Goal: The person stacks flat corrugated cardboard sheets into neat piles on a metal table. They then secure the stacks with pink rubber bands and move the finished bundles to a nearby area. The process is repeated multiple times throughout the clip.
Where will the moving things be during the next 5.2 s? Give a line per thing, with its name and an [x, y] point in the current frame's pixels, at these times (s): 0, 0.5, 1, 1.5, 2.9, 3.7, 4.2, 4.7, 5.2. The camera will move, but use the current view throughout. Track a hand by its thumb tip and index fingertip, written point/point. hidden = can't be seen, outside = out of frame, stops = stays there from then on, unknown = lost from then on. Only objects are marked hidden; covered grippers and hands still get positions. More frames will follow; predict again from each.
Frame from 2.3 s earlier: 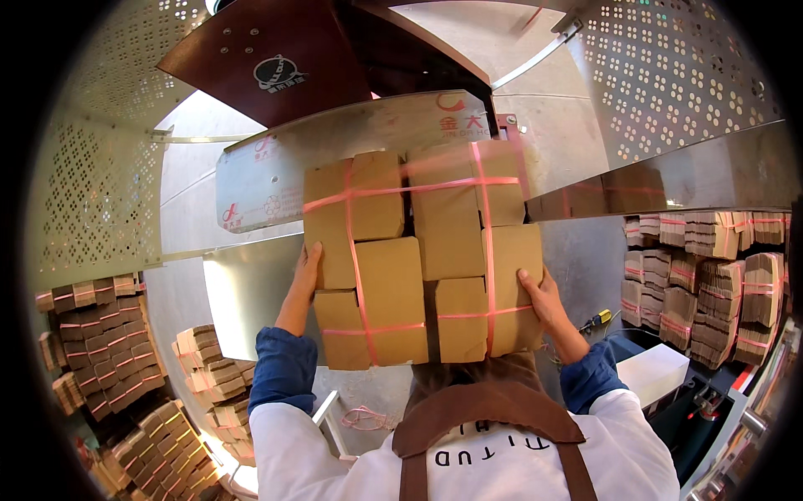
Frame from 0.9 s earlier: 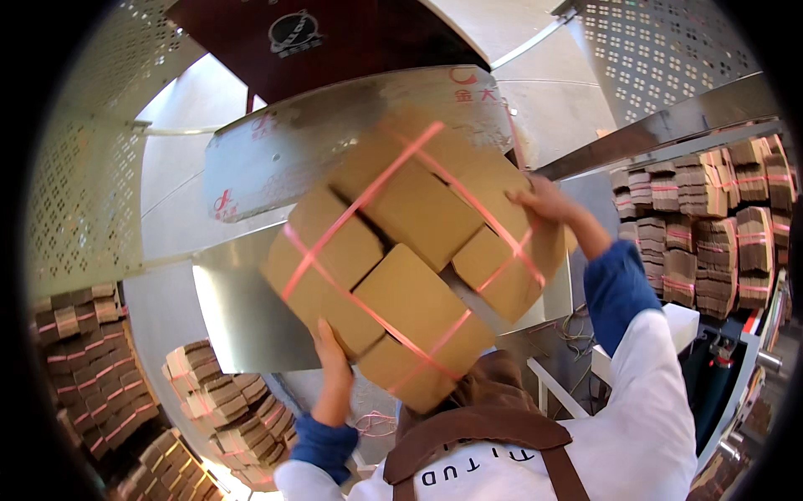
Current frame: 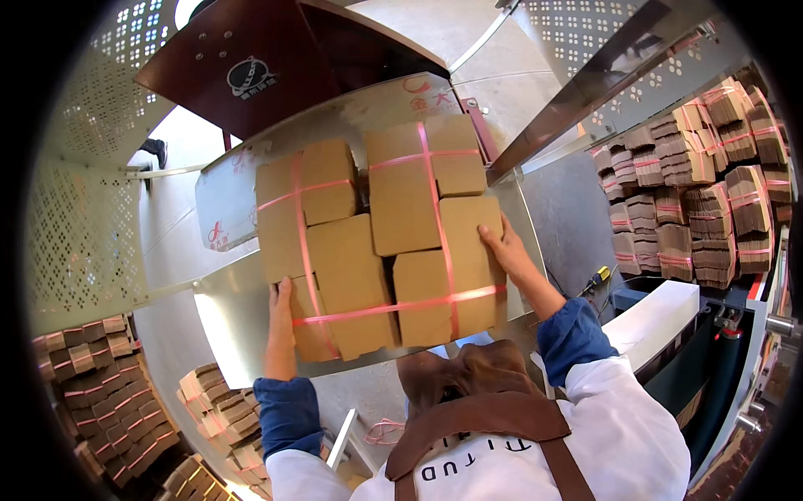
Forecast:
large cardboard bundle cross-tied with pink straps: [380, 238] [408, 220] [400, 218] [400, 211] [407, 213] [390, 184] [397, 178] [349, 267] [233, 404]
left hand: [285, 279]/[280, 273] [317, 265]/[307, 260] [319, 214]/[310, 216] [320, 220]/[315, 220] [322, 218]/[316, 218] [313, 169]/[313, 177] [311, 198]/[325, 192] [296, 321]/[304, 309] [260, 444]/[262, 429]
right hand: [480, 227]/[492, 211] [504, 204]/[521, 181] [458, 195]/[459, 163] [457, 202]/[455, 170] [457, 197]/[456, 165] [494, 149]/[489, 139] [508, 165]/[498, 175] [455, 190]/[451, 199] [235, 301]/[247, 299]

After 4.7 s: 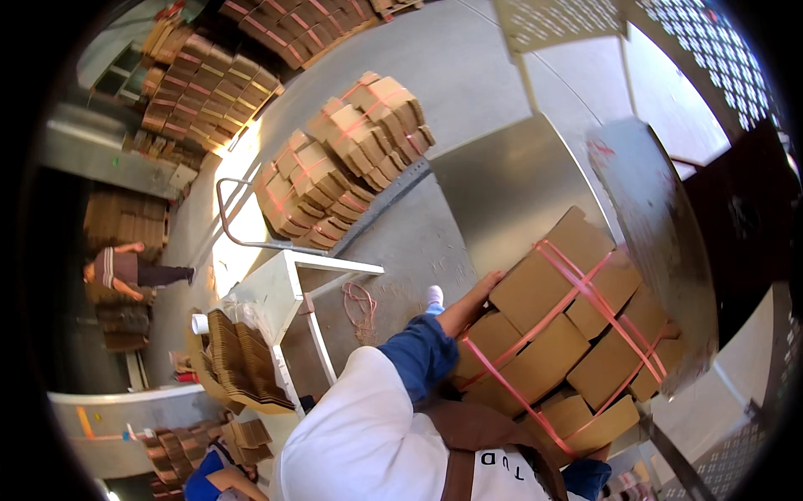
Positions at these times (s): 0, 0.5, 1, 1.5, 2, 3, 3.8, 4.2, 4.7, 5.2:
large cardboard bundle cross-tied with pink straps: [567, 341] [358, 169] [278, 152] [274, 174] [262, 181] stops
stack of flat brown cardboard sheets: [245, 361] [245, 361] [245, 361] [245, 361] [245, 361] [253, 399] [298, 467] [437, 499] [540, 407] [536, 424]
left hand: [503, 272]/[515, 280] [325, 199]/[344, 201] [235, 197]/[251, 198] [253, 212]/[245, 222] [317, 296]/[312, 304] [273, 422]/[254, 439] [303, 463]/outside [454, 499]/[503, 495] [573, 386]/[558, 372] [565, 396]/[565, 374]
right hand: [615, 421]/[605, 414] [524, 196]/[520, 205] [365, 128]/[368, 140] [353, 145]/[355, 157] [366, 199]/[374, 203] [228, 358]/[231, 357] [255, 439]/[264, 440] outside [563, 455]/[545, 449] [559, 461]/[547, 460]

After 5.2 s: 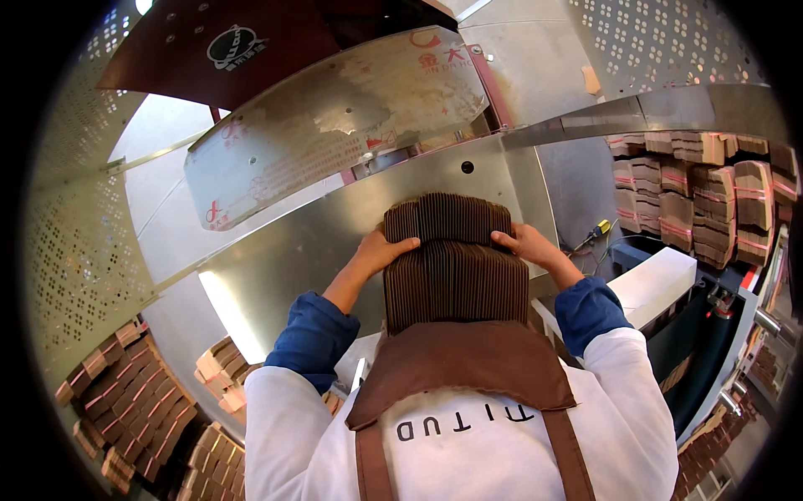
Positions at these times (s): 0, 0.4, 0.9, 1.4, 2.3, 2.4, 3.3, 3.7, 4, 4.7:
stack of flat brown cardboard sheets: [452, 257] [446, 240] [446, 213] [433, 209] [454, 238] [454, 240] [472, 210] [457, 219] [460, 220] [426, 220]
left hand: [415, 242]/[402, 227] [409, 258]/[370, 212] [410, 262]/[374, 211] [397, 257]/[358, 216] [479, 274]/[453, 233] [474, 269]/[452, 236] [470, 292]/[466, 271] [470, 275]/[462, 248] [486, 260]/[462, 219] [425, 273]/[394, 225]
right hand: [494, 234]/[499, 235] [509, 227]/[507, 219] [508, 212]/[505, 207] [505, 202]/[497, 205] [458, 142]/[454, 146] [333, 173]/[341, 174] [313, 142]/[320, 144] [318, 154]/[318, 147] [524, 136]/[511, 137] [491, 162]/[492, 172]

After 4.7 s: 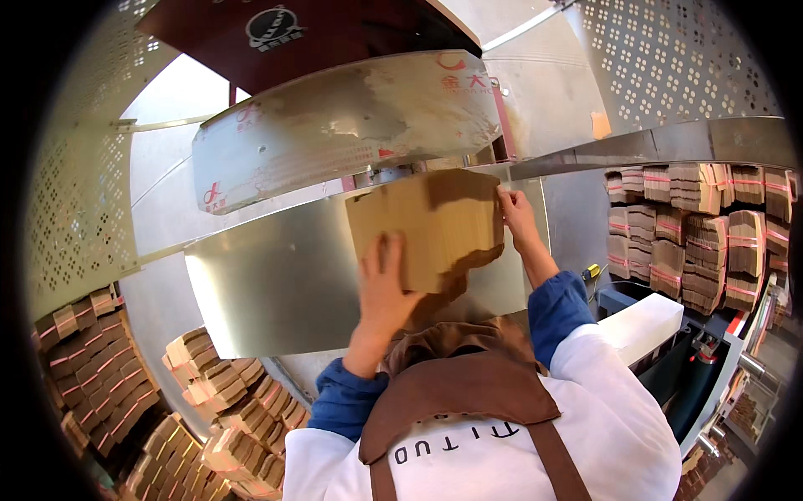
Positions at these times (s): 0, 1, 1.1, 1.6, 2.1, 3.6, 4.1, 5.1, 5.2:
stack of flat brown cardboard sheets: [427, 238] [481, 193] [482, 194] [476, 189] [475, 166] [484, 153] stops
left hand: [420, 290]/[396, 236] [451, 238]/[421, 196] [444, 237]/[416, 200] [448, 237]/[424, 210] [449, 213]/[419, 183] [458, 202]/[421, 170] [463, 195]/[428, 164] [460, 197]/[422, 164] [460, 196]/[421, 163]
right hand: [497, 190]/[496, 201] [548, 204]/[541, 203] [518, 233]/[526, 220] [506, 240]/[525, 218] [504, 220]/[521, 199] [512, 215]/[521, 197] stops

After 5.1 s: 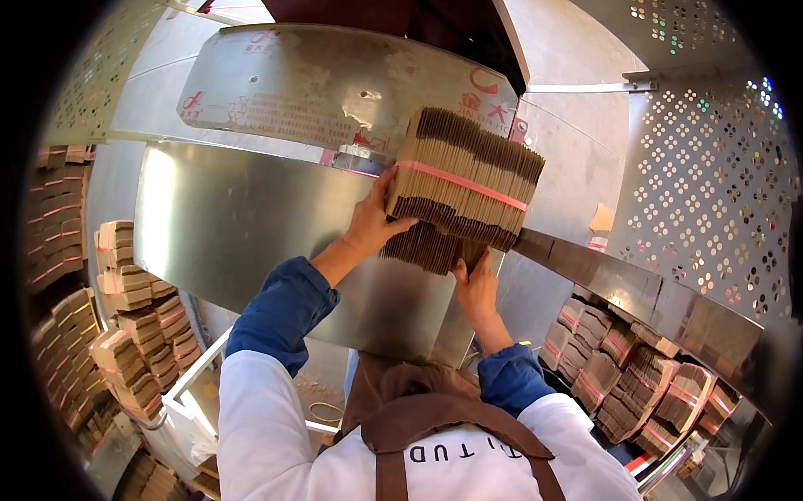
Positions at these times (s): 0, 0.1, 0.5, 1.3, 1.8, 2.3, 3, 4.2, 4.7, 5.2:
stack of flat brown cardboard sheets: [462, 185] [462, 186] [461, 190] [207, 194] [157, 288] stops
stack of flat brown cardboard sheets: hidden hidden hidden [242, 484] [242, 484] [242, 484] [259, 482] [246, 414] [322, 306] [297, 307]
left hand: [413, 221]/[391, 167] [413, 220]/[391, 166] [412, 220]/[392, 167] [285, 297]/[252, 298] [312, 425]/[312, 440] [277, 464]/[290, 482] [286, 455]/[293, 461] [276, 414]/[249, 392] [311, 329]/[294, 295] [282, 342]/[233, 290]
right hand: [461, 261]/[481, 251] [460, 260]/[482, 250] [456, 262]/[482, 248] [312, 173]/[324, 143] [253, 212]/[248, 187] [185, 449]/[178, 443] [224, 468]/[227, 462] [317, 409]/[305, 357] [395, 293]/[402, 265] [407, 271]/[394, 253]

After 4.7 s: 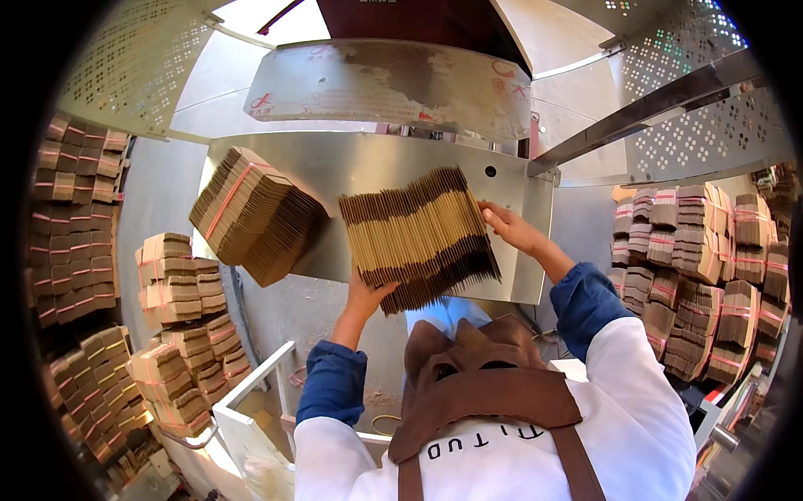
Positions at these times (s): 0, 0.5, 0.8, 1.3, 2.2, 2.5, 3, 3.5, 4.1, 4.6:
stack of flat brown cardboard sheets: [418, 238] [412, 211] [448, 202] [498, 203] [500, 210] [498, 218] [501, 196] [471, 223] [403, 209] [417, 195]
left hand: [397, 285]/[378, 254] [389, 261]/[348, 202] [457, 245]/[444, 182] [510, 258]/[504, 200] [482, 285]/[483, 263] [475, 285]/[474, 263] [506, 251]/[499, 217] [494, 251]/[490, 218] [375, 259]/[358, 206] [380, 250]/[372, 219]
right hand: [483, 213]/[479, 203] [490, 193]/[472, 191] [506, 209]/[487, 211] [529, 185]/[547, 155] [411, 92]/[418, 88] [412, 86]/[421, 76] [542, 165]/[535, 160] [506, 216]/[496, 229] [475, 216]/[474, 208] [500, 190]/[485, 186]

